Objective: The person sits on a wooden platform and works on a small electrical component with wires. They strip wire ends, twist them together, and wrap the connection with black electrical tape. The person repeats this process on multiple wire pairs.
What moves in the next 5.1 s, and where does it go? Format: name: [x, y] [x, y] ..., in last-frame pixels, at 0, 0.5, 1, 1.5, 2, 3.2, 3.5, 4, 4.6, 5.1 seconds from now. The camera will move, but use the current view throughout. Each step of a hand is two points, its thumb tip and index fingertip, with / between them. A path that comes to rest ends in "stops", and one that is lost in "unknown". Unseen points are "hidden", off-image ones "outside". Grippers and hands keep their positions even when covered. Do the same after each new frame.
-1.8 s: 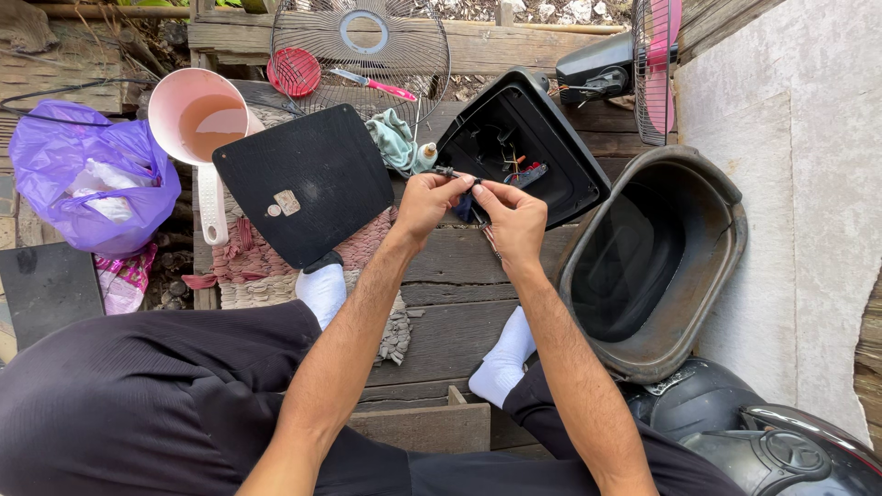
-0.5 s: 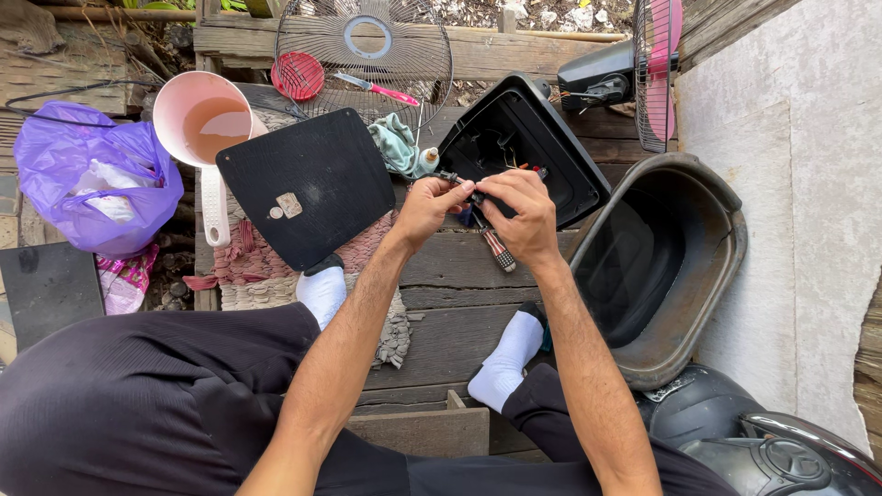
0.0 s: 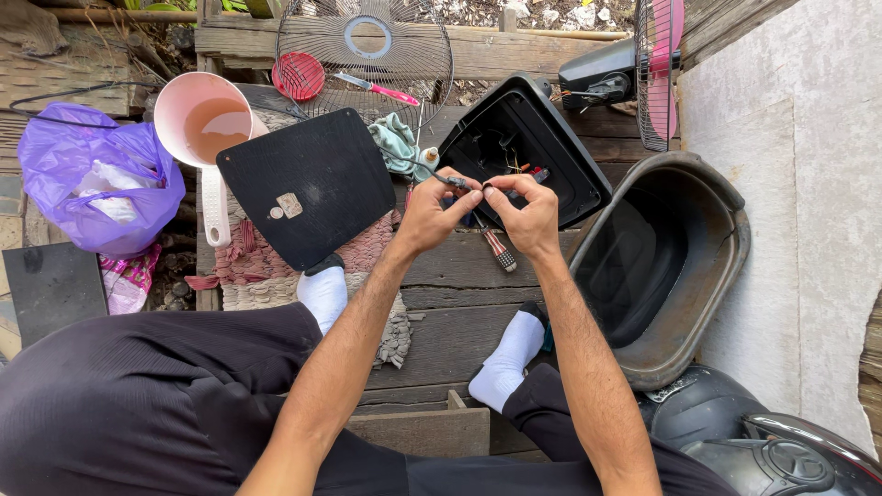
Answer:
black power cord with spliced wires: [458, 183] [460, 184] [465, 194] [456, 186] [452, 180] [453, 178] [457, 177] [470, 194] [468, 203] [458, 185]
left hand: [479, 196]/[478, 190] [478, 198]/[473, 187] [482, 217]/[483, 186] [470, 202]/[466, 200] [469, 194]/[474, 190] [468, 184]/[479, 188] [474, 187]/[478, 187] [488, 205]/[486, 198] [483, 215]/[487, 202] [466, 210]/[478, 187]

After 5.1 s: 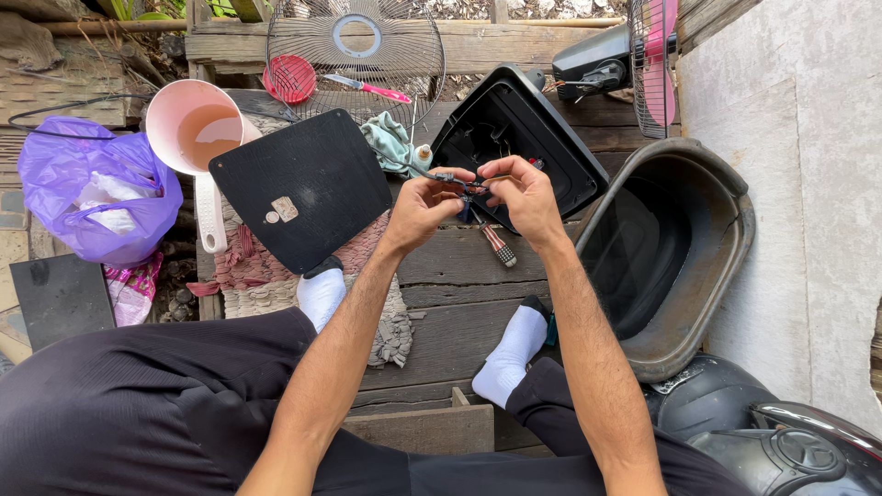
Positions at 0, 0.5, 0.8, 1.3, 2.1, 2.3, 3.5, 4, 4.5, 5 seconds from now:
black power cord with spliced wires: [451, 179] [442, 175] [437, 180] [445, 173] [452, 170] [461, 175] [466, 182] [452, 189] [451, 246] [467, 260]
left hand: [460, 204]/[471, 180] [460, 188]/[456, 172] [455, 185]/[450, 167] [464, 193]/[456, 172] [453, 187]/[434, 198] [468, 194]/[468, 158] [470, 190]/[462, 177] [452, 199]/[452, 177] [405, 188]/[405, 177] [314, 153]/[302, 128]
right hand: [494, 183]/[485, 173] [467, 199]/[477, 172] [465, 201]/[470, 181] [480, 186]/[487, 176] [492, 176]/[493, 172] [492, 175]/[495, 168] [477, 186]/[481, 174] [470, 190]/[466, 169] [455, 211]/[447, 204] [400, 187]/[399, 184]

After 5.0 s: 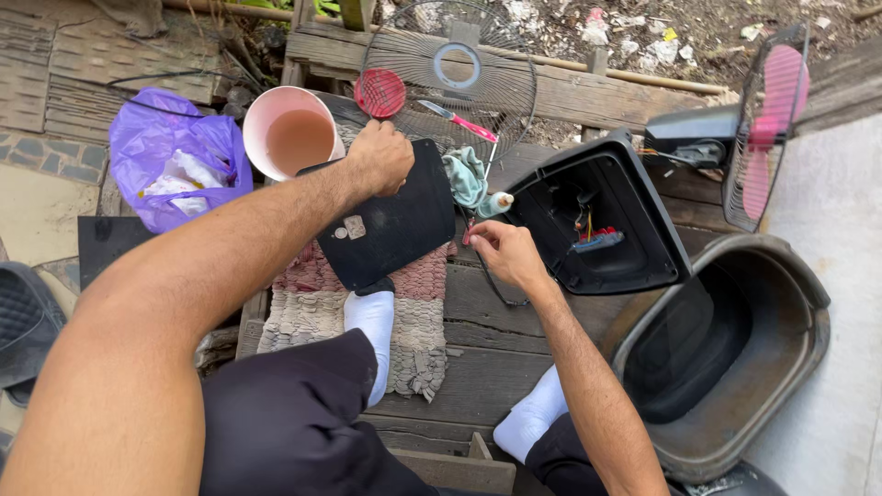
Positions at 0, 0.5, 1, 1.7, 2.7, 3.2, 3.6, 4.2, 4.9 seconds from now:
black base cover plate with sticker: [386, 218] [367, 216] [345, 205] [310, 223] [337, 226] stops
strip of black electrical tape: hidden hidden hidden hidden [502, 171] [627, 309] [706, 344] [713, 335] [794, 309]
left hand: [395, 185]/[389, 158] [381, 194]/[377, 170] [333, 197]/[325, 186] [289, 193]/[263, 152] [454, 198]/[461, 191] [582, 276]/[576, 266] [644, 326]/[639, 309] [688, 328]/[701, 311] [793, 337]/[782, 308]
right hand: [474, 240]/[472, 235] [413, 147]/[413, 143] [371, 147]/[363, 140] [336, 150]/[329, 144] [563, 156]/[557, 141] [711, 365]/[683, 369] [873, 380]/[879, 344] [718, 362]/[729, 333] [818, 341]/[796, 322]

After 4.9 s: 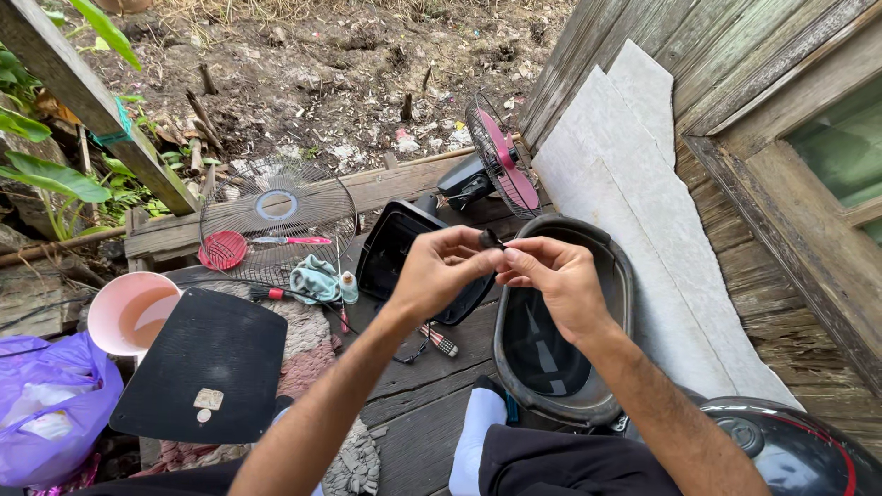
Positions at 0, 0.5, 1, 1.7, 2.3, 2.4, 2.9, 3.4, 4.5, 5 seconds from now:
strip of black electrical tape: [493, 241] [444, 234] [443, 248] [425, 255] [361, 263] [337, 265] [222, 269] [142, 272] [148, 255] [117, 253]
left hand: [497, 257]/[494, 245] [450, 247]/[452, 256] [427, 235]/[435, 247] [408, 231]/[410, 239] [322, 231]/[334, 241] [293, 230]/[308, 242] [155, 264]/[177, 264] [84, 277]/[106, 270] [100, 253]/[122, 259] [57, 252]/[87, 251]
right hand: [514, 253]/[504, 249] [472, 290]/[470, 265] [469, 281]/[467, 275] [460, 274]/[459, 254] [389, 299]/[386, 287] [366, 301]/[369, 293] [301, 282]/[284, 262] [189, 290]/[191, 279] [195, 269]/[182, 251] [147, 278]/[140, 216]

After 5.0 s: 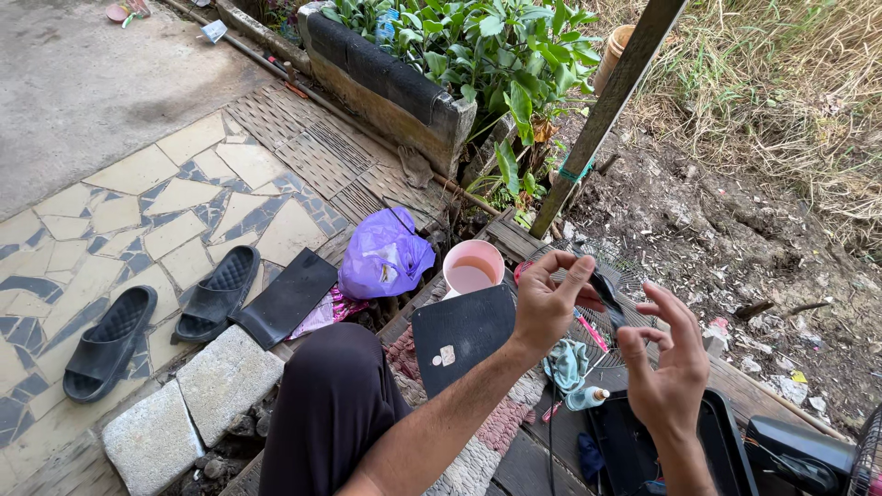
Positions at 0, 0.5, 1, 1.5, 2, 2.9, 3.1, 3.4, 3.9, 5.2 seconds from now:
black power cord with spliced wires: [551, 457] [551, 457] [551, 457] [551, 457] [551, 457] [551, 457] [551, 457] [551, 457] [551, 457] [571, 478]
strip of black electrical tape: [604, 289] [588, 283] [583, 280] [584, 279] [602, 286] [688, 389] [711, 422] [731, 474] [676, 491] outside
left hand: [583, 263]/[586, 271] [572, 257]/[573, 265] [569, 255]/[573, 264] [572, 254]/[574, 263] [589, 267]/[590, 275] [672, 367]/[678, 362] [695, 397]/[691, 385] [705, 449]/[699, 439] [671, 491]/[669, 482] [581, 474]/[576, 480]
right hand: [624, 329]/[651, 288] [567, 353]/[596, 304] [568, 350]/[594, 301] [571, 350]/[594, 304] [611, 346]/[655, 304] [696, 422]/[694, 404] [758, 447]/[720, 419] outside/[764, 453] outside/[678, 495] [590, 489]/[583, 486]

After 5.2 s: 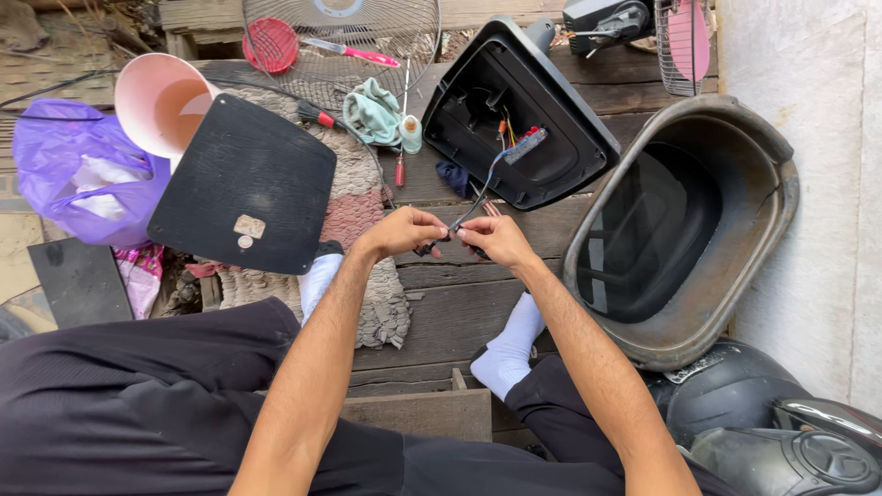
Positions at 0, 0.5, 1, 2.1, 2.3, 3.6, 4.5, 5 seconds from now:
black power cord with spliced wires: [446, 234] [448, 230] [443, 221] [445, 212] [443, 202] [448, 205] [440, 195] [444, 197]
strip of black electrical tape: [475, 249] [461, 247] [456, 247] [447, 216] [446, 207] [444, 212] [439, 198] [444, 204]
left hand: [443, 232]/[446, 236] [443, 239]/[436, 216] [433, 229]/[430, 220] [427, 234]/[423, 237] [421, 227]/[421, 228] [433, 211]/[436, 215] [419, 208]/[420, 198] [439, 209]/[426, 201]
right hand: [461, 233]/[457, 233] [447, 231]/[442, 225] [441, 230]/[436, 227] [439, 192]/[436, 213] [434, 176]/[438, 205] [454, 219]/[439, 196] [461, 184]/[451, 198] [448, 188]/[442, 206]

